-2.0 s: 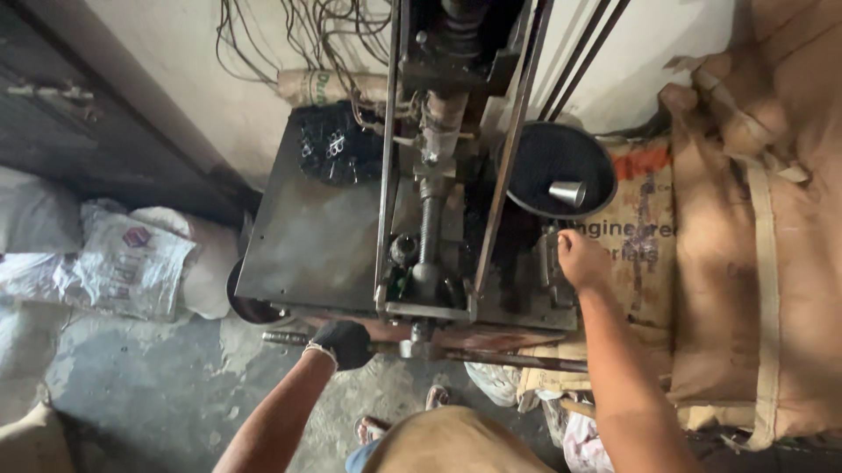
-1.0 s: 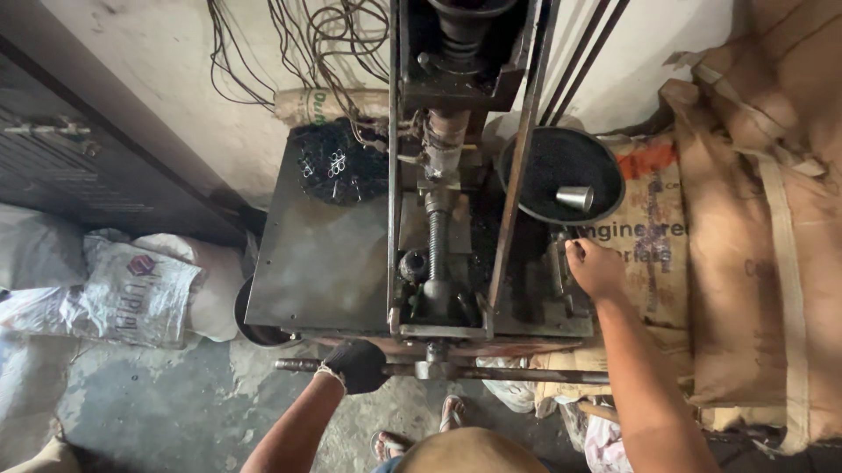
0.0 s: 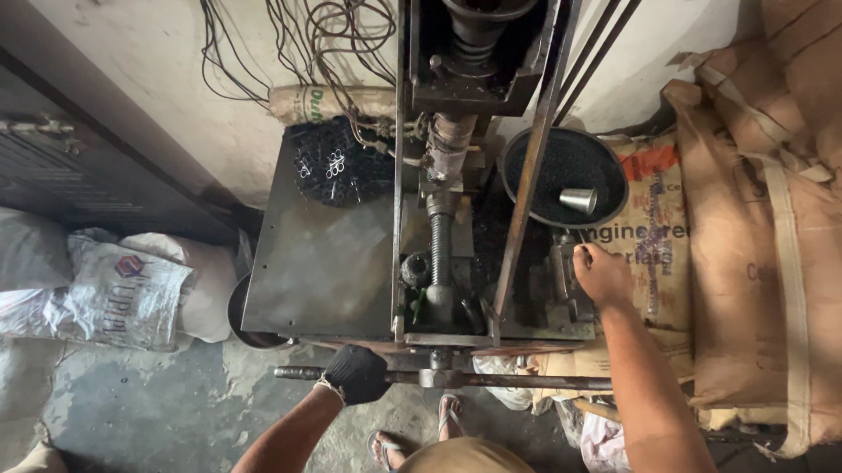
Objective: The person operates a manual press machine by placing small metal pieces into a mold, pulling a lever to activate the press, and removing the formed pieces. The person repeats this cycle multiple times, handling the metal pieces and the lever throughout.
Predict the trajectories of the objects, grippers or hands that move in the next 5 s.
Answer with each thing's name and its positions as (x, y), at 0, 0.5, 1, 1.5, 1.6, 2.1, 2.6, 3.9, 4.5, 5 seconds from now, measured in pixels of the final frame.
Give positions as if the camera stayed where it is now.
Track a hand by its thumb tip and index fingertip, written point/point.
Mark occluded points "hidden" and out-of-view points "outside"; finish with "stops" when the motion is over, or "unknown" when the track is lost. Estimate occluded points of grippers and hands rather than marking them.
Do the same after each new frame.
long steel clamp screw handle bar: (441, 378) (439, 380) (439, 384) (436, 381) (437, 379) (442, 379) (440, 374) (443, 366) (452, 368) (379, 327)
press control lever: (574, 247) (575, 248) (582, 246) (590, 260) (595, 279) (609, 312) (605, 318) hidden hidden hidden
left hand: (388, 381)/(372, 381) (388, 383)/(372, 383) (385, 388)/(371, 386) (383, 386)/(377, 383) (384, 385)/(377, 381) (386, 381)/(380, 375) (322, 372)/(312, 372) (324, 367)/(318, 362) (336, 371)/(328, 372) (348, 339)/(357, 333)
right hand: (578, 251)/(581, 248) (579, 251)/(581, 243) (589, 248)/(587, 238) (595, 254)/(593, 251) (590, 270)/(594, 272) (607, 309)/(603, 293) (609, 311)/(609, 301) (599, 174)/(605, 172) (663, 370)/(638, 371) (419, 379)/(438, 361)

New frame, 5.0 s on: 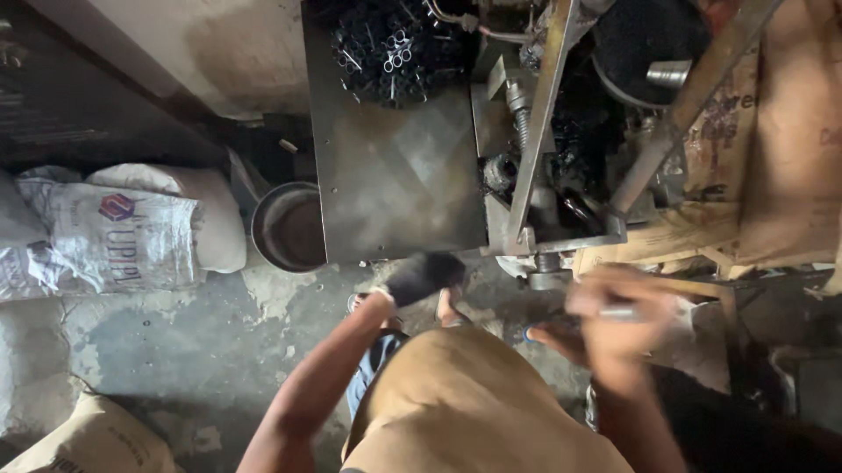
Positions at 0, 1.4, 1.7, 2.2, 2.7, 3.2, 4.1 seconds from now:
metal mold block with slotted top: (508, 79) (508, 79) (496, 81) (478, 93) (406, 199) (420, 184) (404, 197)
left hand: (451, 279)/(453, 270) (503, 143)/(494, 122) (527, 50)/(508, 39) (486, 94)/(462, 73) (414, 212)/(387, 164) (435, 179)/(428, 136) (418, 218)/(407, 149)
right hand: (616, 332)/(614, 305) (659, 84)/(651, 83) (559, 79)/(558, 86) (611, 113)/(608, 102) (550, 198)/(560, 190) (552, 197)/(554, 194) (546, 201)/(549, 195)

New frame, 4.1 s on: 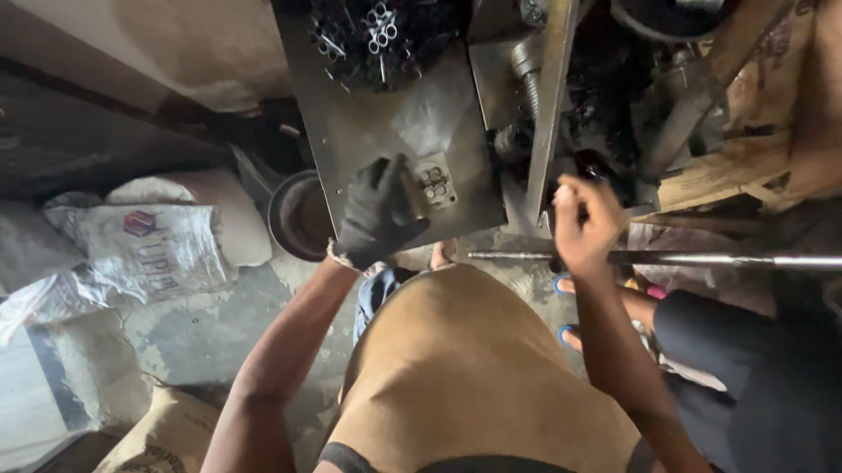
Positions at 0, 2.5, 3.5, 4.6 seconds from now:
metal mold block with slotted top: (410, 192) (381, 202) (384, 206) (388, 209)
small black molded piece: hidden (400, 196) (391, 201) (410, 6)
left hand: (425, 223)/(400, 157) (399, 236)/(352, 170) (404, 228)/(364, 179) (406, 236)/(363, 183)

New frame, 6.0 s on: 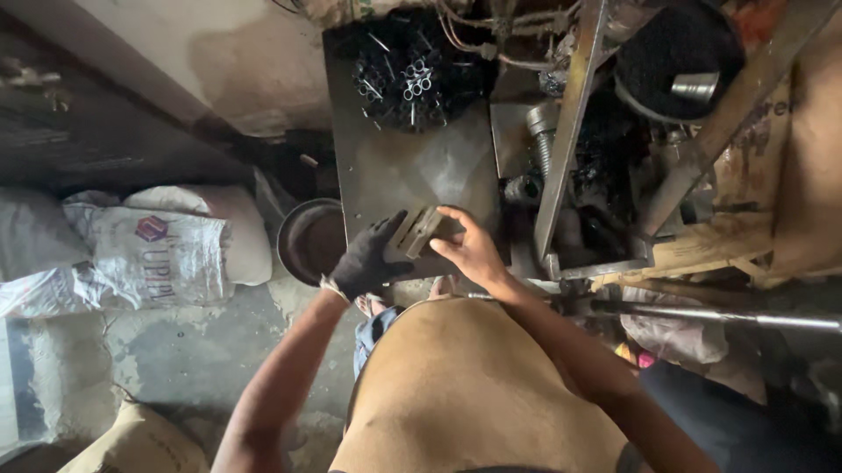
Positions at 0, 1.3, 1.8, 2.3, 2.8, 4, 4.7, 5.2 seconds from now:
long steel clamp screw handle bar: (603, 306) (603, 306) (603, 306) (603, 306) (574, 314) (560, 310) (568, 307) (552, 314)
metal mold block with slotted top: (418, 233) (510, 108) (521, 104) (531, 107) stops
left hand: (409, 268)/(401, 211) (501, 116)/(493, 94) (536, 100)/(528, 93) (500, 153)/(495, 126) (401, 265)/(398, 246) (469, 323)/(461, 313) (446, 334)/(430, 330) (486, 321)/(480, 321)
right hand: (434, 244)/(438, 209) (571, 228)/(581, 225) (582, 225)/(588, 226) (615, 244)/(621, 232) (618, 316)/(645, 293) (785, 293)/(803, 288) (734, 258)/(714, 256) (727, 268)/(725, 262)

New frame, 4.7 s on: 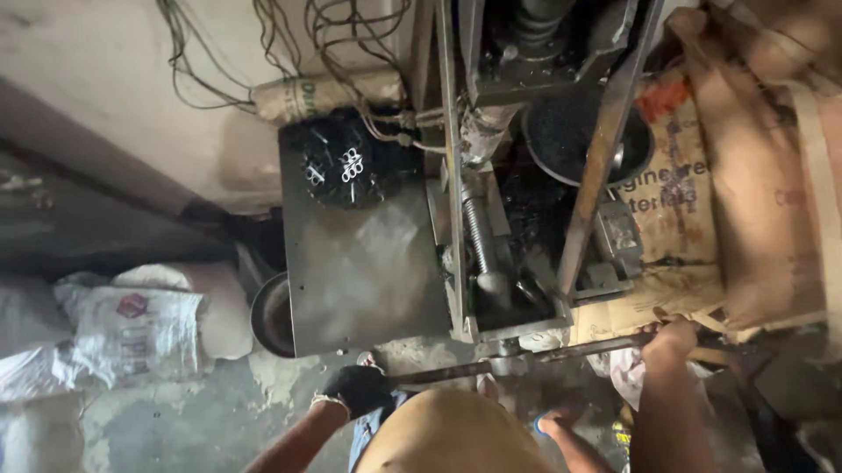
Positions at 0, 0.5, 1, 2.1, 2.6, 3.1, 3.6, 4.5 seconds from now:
long steel clamp screw handle bar: (510, 363) (491, 367) (488, 362) (497, 365) stops
press control lever: hidden (648, 268) (618, 234) (617, 218) (618, 220) (618, 220) (617, 217) (632, 215)
left hand: (388, 393)/(374, 389) (427, 378)/(422, 379) (428, 389)/(426, 387) (446, 389)/(435, 388) stops
right hand: (676, 307)/(656, 306) (662, 318)/(662, 312) (626, 249)/(630, 231) (621, 222)/(622, 216) (619, 223)/(622, 218) (622, 220)/(623, 216) (622, 218)/(623, 214) (643, 220)/(635, 214)

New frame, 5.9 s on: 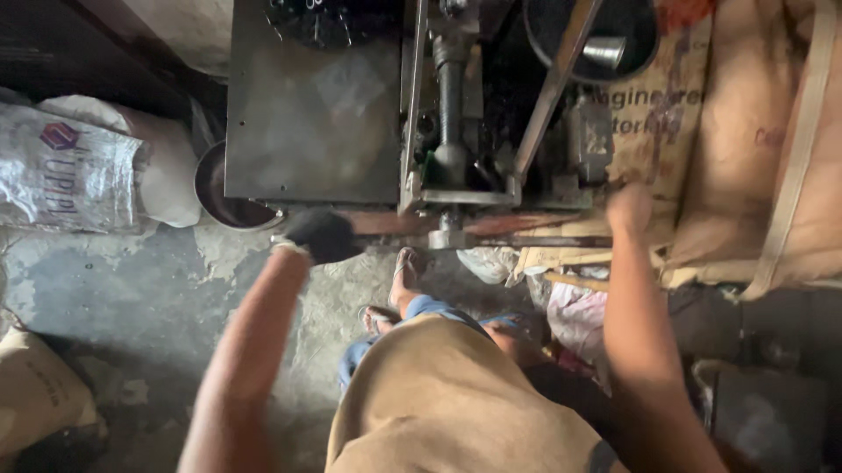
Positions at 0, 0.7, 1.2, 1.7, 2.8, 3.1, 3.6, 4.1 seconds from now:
long steel clamp screw handle bar: (449, 239) (449, 256) (454, 247) (464, 231) (464, 235) (465, 225) (432, 177) (432, 177)
metal mold block with slotted top: (454, 33) (454, 33) (454, 33) (454, 33) (454, 33) (454, 33) (454, 33) (427, 25)
press control lever: (614, 191) hidden hidden (620, 154) (620, 154) (620, 154) hidden hidden
left hand: (363, 247)/(343, 244) (324, 236)/(312, 231) (327, 236)/(313, 227) (332, 227)/(319, 226) (293, 152)/(302, 144) (302, 165)/(310, 156) (329, 136)/(336, 125) outside
right hand: (621, 181)/(623, 174) (506, 19)/(502, 12) outside (660, 187)/(648, 193) (390, 206)/(396, 203) (607, 221)/(606, 208) (637, 137)/(645, 113) (491, 25)/(489, 45)

